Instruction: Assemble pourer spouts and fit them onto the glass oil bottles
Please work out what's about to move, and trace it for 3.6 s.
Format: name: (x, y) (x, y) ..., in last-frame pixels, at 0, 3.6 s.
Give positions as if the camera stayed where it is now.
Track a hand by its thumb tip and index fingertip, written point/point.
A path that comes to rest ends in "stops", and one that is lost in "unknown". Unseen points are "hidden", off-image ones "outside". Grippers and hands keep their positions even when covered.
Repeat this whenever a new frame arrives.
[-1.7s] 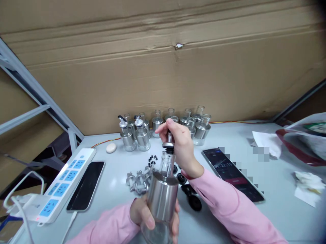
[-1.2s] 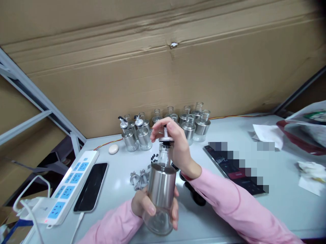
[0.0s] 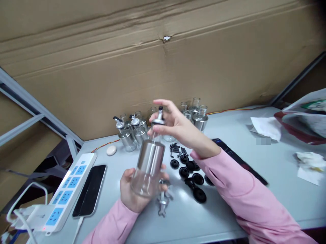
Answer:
glass oil bottle with steel sleeve: (149, 165) (154, 137)
assembled pourer spout with black lever: (159, 119) (152, 117)
left hand: (135, 168)/(155, 161) (150, 167)/(153, 166)
right hand: (155, 129)/(155, 104) (131, 211)/(132, 206)

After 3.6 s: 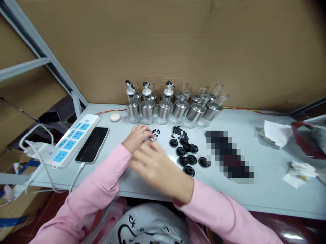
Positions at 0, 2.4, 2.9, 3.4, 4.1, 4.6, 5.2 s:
silver pourer spout body: (151, 139) (157, 138) (154, 140) (141, 133) (144, 133) (150, 135) (151, 136)
small black spout plug: hidden hidden hidden hidden hidden (154, 125) (162, 139)
left hand: (150, 140)/(153, 139) (157, 142)/(158, 139) (153, 144)/(153, 137) (145, 134)/(144, 131) (149, 136)/(145, 131) (155, 138)/(151, 135) (156, 139)/(153, 136)

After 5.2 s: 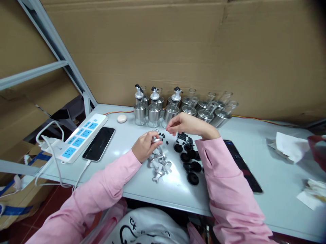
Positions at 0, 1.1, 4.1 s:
silver pourer spout body: (157, 139) (155, 139) (182, 172)
small black spout plug: (167, 142) (163, 132) hidden
left hand: (161, 142)/(158, 139) (153, 143)/(156, 139) (181, 240)/(179, 238)
right hand: (169, 132)/(167, 134) (165, 136)/(164, 132) (194, 175)/(185, 167)

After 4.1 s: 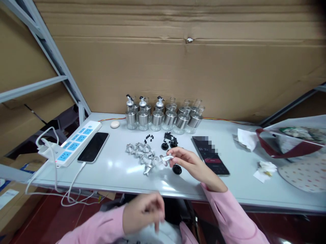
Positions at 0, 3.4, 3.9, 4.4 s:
silver pourer spout body: (165, 159) (160, 152) (160, 149) (160, 147)
left hand: (166, 213)/(166, 214) (163, 162)/(163, 154) (162, 159)/(162, 151) (161, 156)/(161, 149)

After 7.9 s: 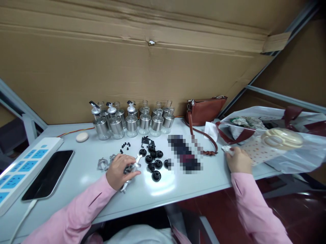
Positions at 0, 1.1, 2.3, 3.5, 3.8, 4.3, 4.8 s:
left hand: (140, 171)/(135, 163) (140, 176)/(133, 164) (136, 168)/(131, 157) (137, 168)/(135, 158) (136, 168)/(135, 158) stops
right hand: (227, 152)/(229, 149) (150, 158)/(147, 154) (138, 150)/(137, 150) (142, 150)/(138, 149) (142, 149)/(139, 149) (143, 147)/(140, 151) (140, 150)/(140, 151)

